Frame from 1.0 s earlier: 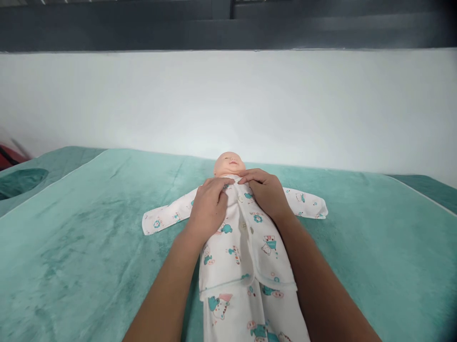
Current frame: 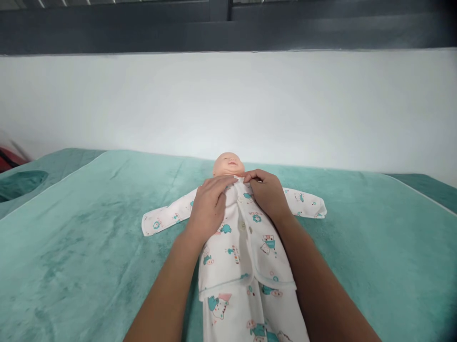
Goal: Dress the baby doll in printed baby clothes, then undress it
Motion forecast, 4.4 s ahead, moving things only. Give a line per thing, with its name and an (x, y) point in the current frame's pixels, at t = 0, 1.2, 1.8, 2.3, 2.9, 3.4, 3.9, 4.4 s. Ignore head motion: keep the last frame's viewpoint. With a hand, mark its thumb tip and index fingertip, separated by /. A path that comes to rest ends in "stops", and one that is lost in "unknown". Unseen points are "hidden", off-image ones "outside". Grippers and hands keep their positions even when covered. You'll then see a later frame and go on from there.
left hand: (220, 192)/(240, 181) (221, 192)/(237, 183) (224, 192)/(239, 180) (224, 191)/(238, 180) (225, 191)/(237, 179) (229, 190)/(241, 178) stops
right hand: (253, 183)/(245, 184) (252, 182)/(240, 182) (250, 182)/(239, 182) (249, 183)/(238, 183) (249, 183)/(239, 182) (241, 181)/(239, 182) (242, 177)/(238, 179) (243, 178)/(238, 178)

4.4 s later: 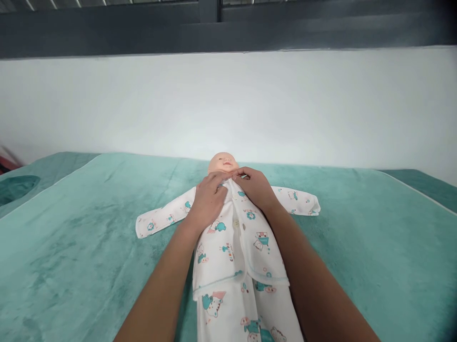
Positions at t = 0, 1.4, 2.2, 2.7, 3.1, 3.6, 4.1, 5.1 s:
left hand: (221, 188)/(236, 176) (222, 187)/(237, 181) (221, 187)/(235, 179) (221, 187)/(237, 177) (226, 195)/(240, 190) (233, 223)/(235, 226) (237, 228)/(234, 233) (243, 227)/(239, 227)
right hand: (236, 177)/(231, 177) (236, 176)/(232, 177) (237, 174)/(234, 177) (235, 175)/(232, 177) (243, 181)/(245, 181) (235, 235)/(252, 248) (243, 225)/(255, 243) (244, 220)/(252, 245)

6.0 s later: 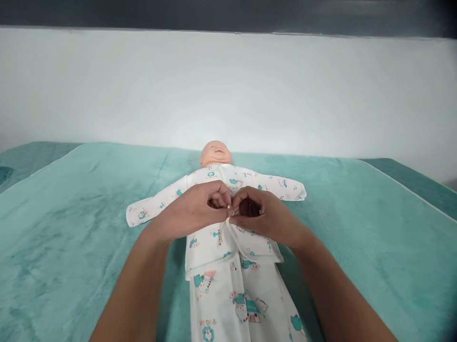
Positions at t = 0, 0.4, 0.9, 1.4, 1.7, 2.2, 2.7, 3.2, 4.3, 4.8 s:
left hand: (229, 212)/(227, 209) (227, 211)/(225, 208) (226, 211)/(227, 208) (225, 195)/(224, 198) (239, 206)/(226, 223) (235, 191)/(229, 210) (225, 181)/(221, 200) (217, 176)/(211, 196) (168, 305)/(169, 268) outside
right hand: (235, 220)/(236, 213) (236, 209)/(236, 209) (235, 209)/(236, 208) (236, 206)/(240, 207) (246, 186)/(248, 197) (247, 184)/(249, 194) (258, 179)/(254, 173) (250, 188)/(246, 172) (304, 303)/(293, 258) outside

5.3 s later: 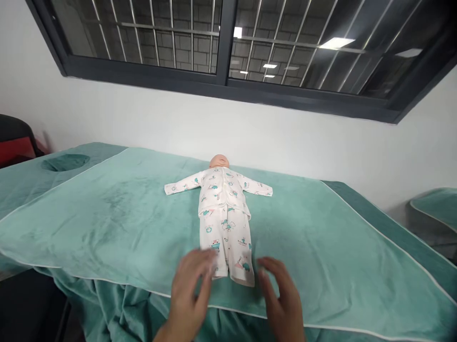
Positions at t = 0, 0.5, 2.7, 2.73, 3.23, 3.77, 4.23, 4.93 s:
white baby shirt with teal prints: (223, 190) (223, 190) (223, 190) (223, 190) (223, 190) (223, 190) (224, 180) (225, 179)
white garment with pale green prints: hidden hidden outside outside (259, 182) (301, 214) (284, 196) (284, 196)
left hand: (208, 269)/(215, 255) (210, 187)/(211, 186) outside outside (259, 184)/(260, 174) (223, 166)/(227, 163) stops
right hand: (260, 273)/(256, 264) (243, 187)/(240, 189) (200, 220)/(206, 198) (192, 221)/(201, 194) (263, 194)/(274, 177) (296, 223)/(307, 210) (227, 163)/(229, 167) (236, 163)/(236, 169)

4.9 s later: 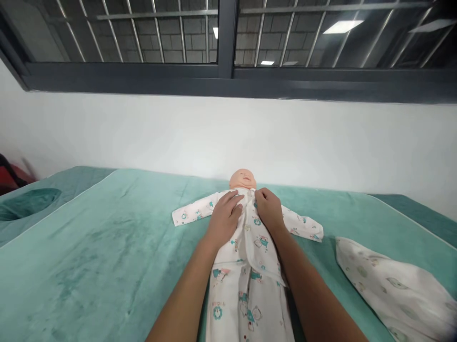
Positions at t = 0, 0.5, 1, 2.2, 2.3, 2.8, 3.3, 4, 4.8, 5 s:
left hand: (241, 204)/(246, 197) (238, 210)/(248, 204) (237, 209)/(248, 204) (245, 224)/(251, 222) (245, 223)/(251, 223) (247, 222)/(250, 224) (247, 221)/(251, 225) (248, 221)/(250, 225) (248, 226)/(243, 228) (249, 225)/(245, 227)
right hand: (258, 193)/(259, 201) (244, 212)/(253, 219) (255, 213)/(259, 219) (255, 214)/(263, 227) (246, 230)/(263, 239) (258, 231)/(266, 239) (257, 228)/(259, 237) (256, 220)/(258, 227) stops

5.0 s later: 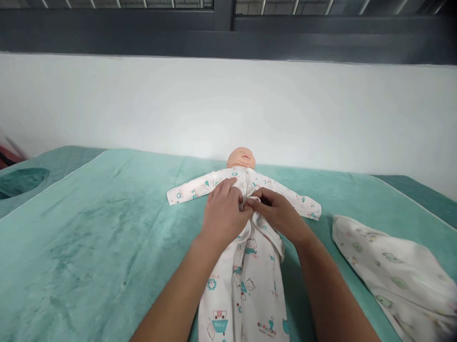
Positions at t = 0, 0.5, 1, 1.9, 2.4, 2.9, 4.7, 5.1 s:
white baby shirt with teal prints: (248, 204) (247, 203) (250, 203) (255, 200) (254, 199) (255, 198) (271, 197) (263, 190)
left hand: (246, 204)/(241, 206) (248, 207)/(244, 207) (244, 198)/(240, 206) (189, 179)/(188, 184) (173, 182)/(183, 177) (180, 182)/(179, 187) (174, 190)/(182, 178) (216, 181)/(212, 174)
right hand: (250, 198)/(253, 207) (256, 195)/(263, 202) (256, 194)/(258, 196) (259, 193)/(264, 200) (260, 193)/(265, 200) (265, 191)/(269, 199) (328, 209)/(334, 215) (266, 189)/(264, 184)

